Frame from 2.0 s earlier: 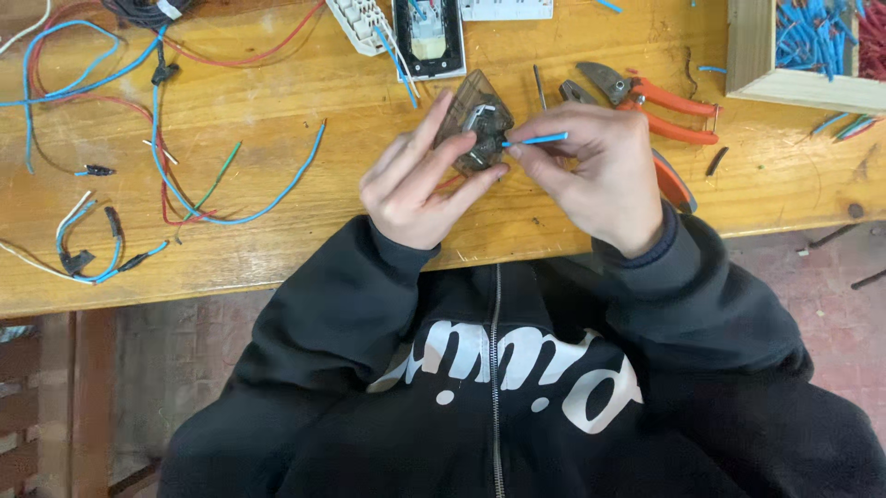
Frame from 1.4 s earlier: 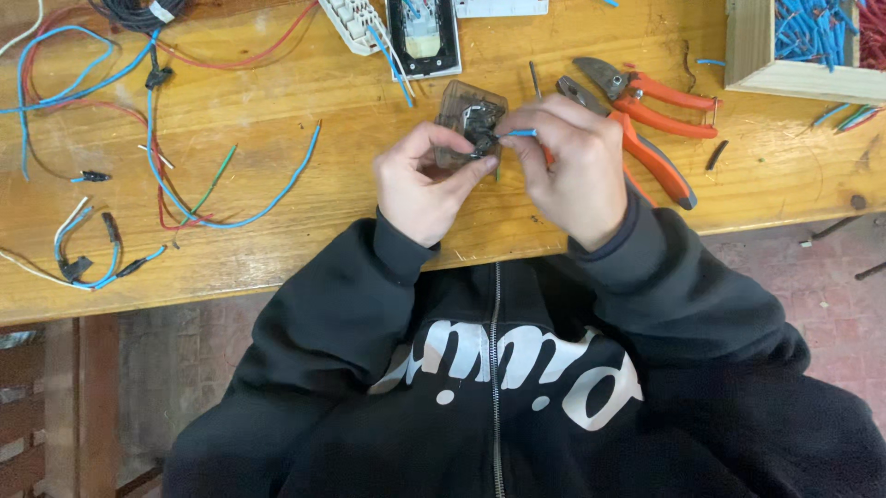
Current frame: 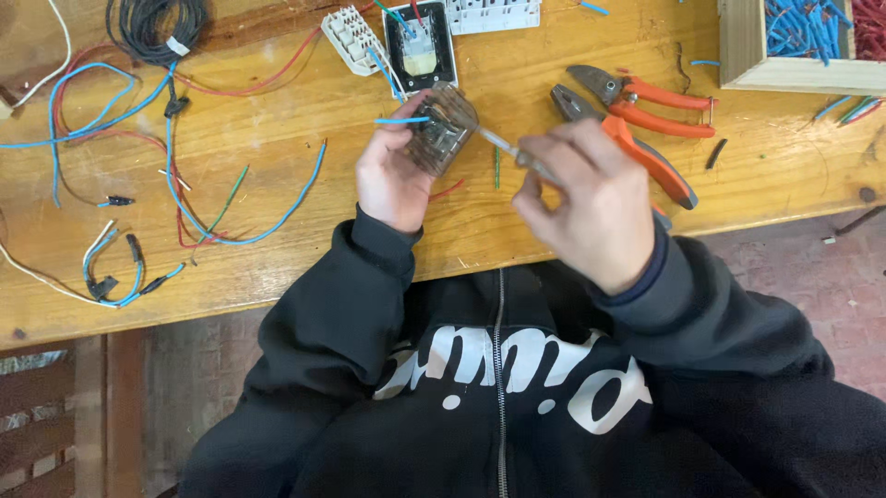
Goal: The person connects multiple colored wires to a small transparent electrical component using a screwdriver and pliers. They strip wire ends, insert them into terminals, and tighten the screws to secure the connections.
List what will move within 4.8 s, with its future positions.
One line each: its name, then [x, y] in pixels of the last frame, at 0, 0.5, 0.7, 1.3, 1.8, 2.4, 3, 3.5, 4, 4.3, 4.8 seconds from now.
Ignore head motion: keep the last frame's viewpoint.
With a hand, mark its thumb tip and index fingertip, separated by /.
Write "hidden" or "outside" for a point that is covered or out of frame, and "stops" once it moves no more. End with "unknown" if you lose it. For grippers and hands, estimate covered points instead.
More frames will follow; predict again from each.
short blue wire: [403, 120] [411, 128] [414, 132] [422, 132] [426, 129] stops
orange-handled screwdriver: [526, 159] [508, 176] [500, 172] [500, 169] [495, 168] [492, 160] [500, 166] [497, 172] [492, 159] stops
left hand: [408, 133]/[425, 93] [427, 129]/[423, 97] stops
right hand: [533, 169]/[525, 143] [516, 184]/[503, 158] [512, 185]/[502, 155] [497, 178]/[504, 152] [486, 176]/[497, 152] [491, 170]/[486, 152] [501, 169]/[498, 157] [495, 175]/[499, 167] [500, 158]/[497, 153] [505, 160]/[492, 157] [492, 169]/[496, 157]

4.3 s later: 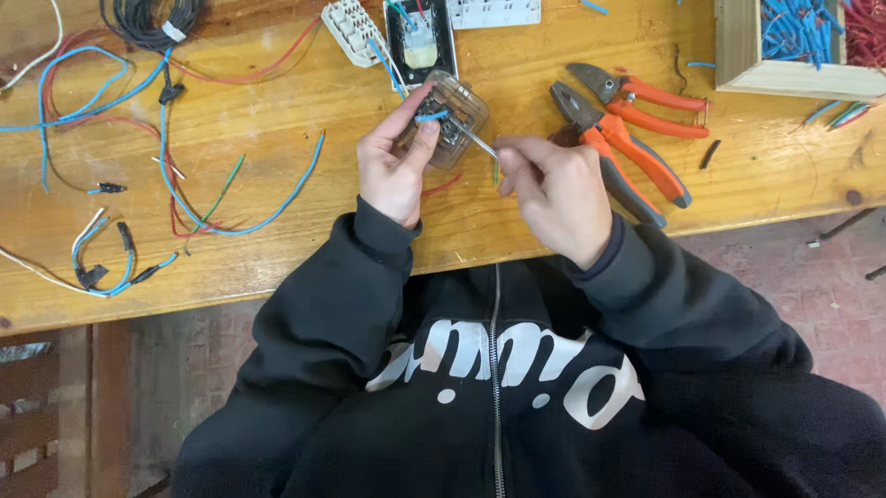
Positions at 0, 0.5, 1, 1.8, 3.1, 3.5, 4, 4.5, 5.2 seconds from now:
transparent electrical component: [450, 118] [448, 115] [445, 115] [445, 122] [437, 120] [432, 118] [451, 130] [414, 109] [418, 112]
short blue wire: [431, 116] [428, 116] [433, 115] [439, 124] [413, 90] [408, 85] [449, 127] [392, 92] [397, 100]
orange-handled screwdriver: [497, 156] [494, 154] [484, 160] [462, 179] [503, 124] stops
short red wire: [442, 187] [442, 187] [442, 187] [442, 187] [442, 187] [442, 187] [442, 187] [440, 190] [456, 164]
left hand: [436, 122]/[429, 86] [434, 119]/[425, 84] [437, 122]/[428, 83] [441, 125]/[437, 90] [415, 109]/[408, 81] [408, 107]/[407, 76] [461, 145]/[431, 70] [416, 108]/[395, 73] [420, 112]/[403, 94]
right hand: [508, 153]/[496, 151] [495, 162]/[500, 150] [495, 161]/[474, 164] [484, 175]/[472, 168] [513, 134]/[511, 142] [518, 154]/[484, 154] [480, 164]/[486, 124] [470, 187]/[443, 177] [475, 161]/[480, 163]

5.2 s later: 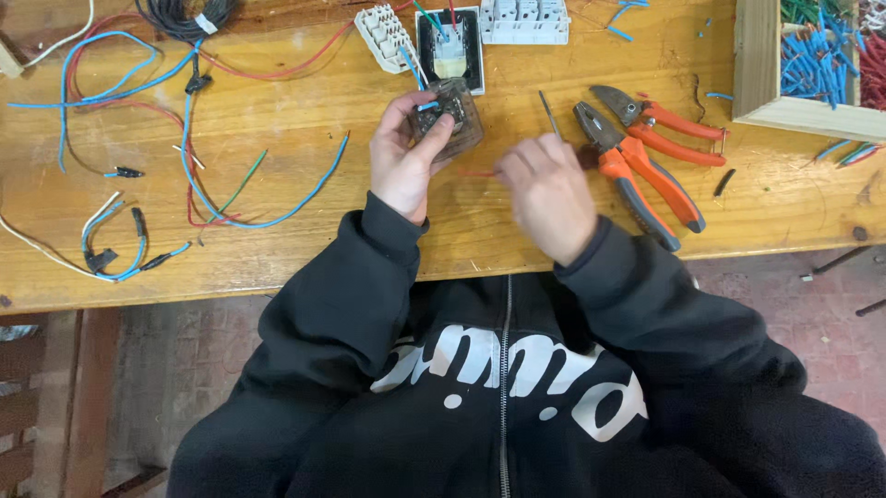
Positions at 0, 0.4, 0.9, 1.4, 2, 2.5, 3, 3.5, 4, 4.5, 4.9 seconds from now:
transparent electrical component: [447, 119] [463, 122] [476, 133] [473, 133] [477, 138] [490, 158] [499, 163] [512, 171] [494, 151] stops
short blue wire: [428, 107] [447, 122] [468, 133] [471, 126] [480, 136] [471, 139] [462, 142] [474, 175] [480, 193] [486, 187] [484, 184]
short red wire: [479, 173] [554, 105] [559, 122] [562, 127] [521, 159] [518, 170] [533, 163] [557, 116] [564, 140] [556, 142] [538, 152]
left hand: [449, 120]/[433, 101] [468, 130]/[460, 104] [490, 141]/[479, 106] [483, 147]/[455, 86] [489, 154]/[455, 112] [493, 149]/[479, 105] [488, 148]/[494, 123] [511, 196]/[512, 141] [516, 184]/[500, 116] [510, 177]/[500, 126] [516, 182]/[503, 128]
right hand: [498, 170]/[503, 173] [567, 127]/[563, 119] [545, 143]/[545, 132] [537, 150]/[554, 152] [502, 179]/[509, 176] [514, 184]/[519, 176] [529, 186]/[531, 169] [544, 138]/[547, 128] [545, 155]/[544, 141] [548, 149]/[544, 143] [531, 159]/[530, 153]

